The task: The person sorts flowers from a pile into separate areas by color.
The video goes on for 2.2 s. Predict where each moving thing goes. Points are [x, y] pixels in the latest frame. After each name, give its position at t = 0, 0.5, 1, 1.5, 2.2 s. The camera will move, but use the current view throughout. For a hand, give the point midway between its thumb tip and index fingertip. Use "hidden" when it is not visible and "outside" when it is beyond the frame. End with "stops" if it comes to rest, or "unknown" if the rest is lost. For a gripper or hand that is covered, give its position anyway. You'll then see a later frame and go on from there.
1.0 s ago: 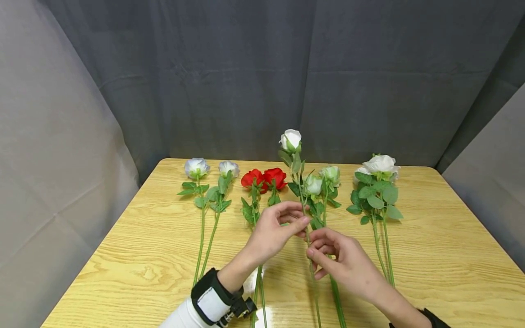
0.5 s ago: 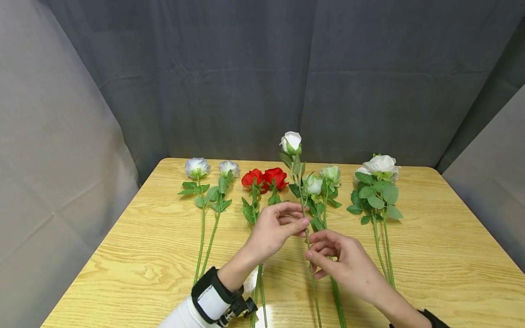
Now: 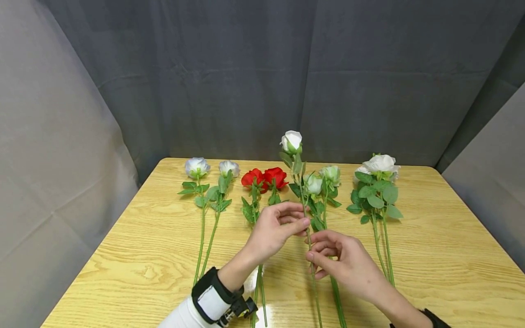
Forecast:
white rose with leafy stem: [302, 195] [324, 189] [351, 185] [387, 189] [409, 206]
left hand: [310, 215] [311, 216] [305, 217] [299, 221] [302, 227]
right hand: [308, 246] [325, 231] [349, 220] [384, 221] [409, 237]

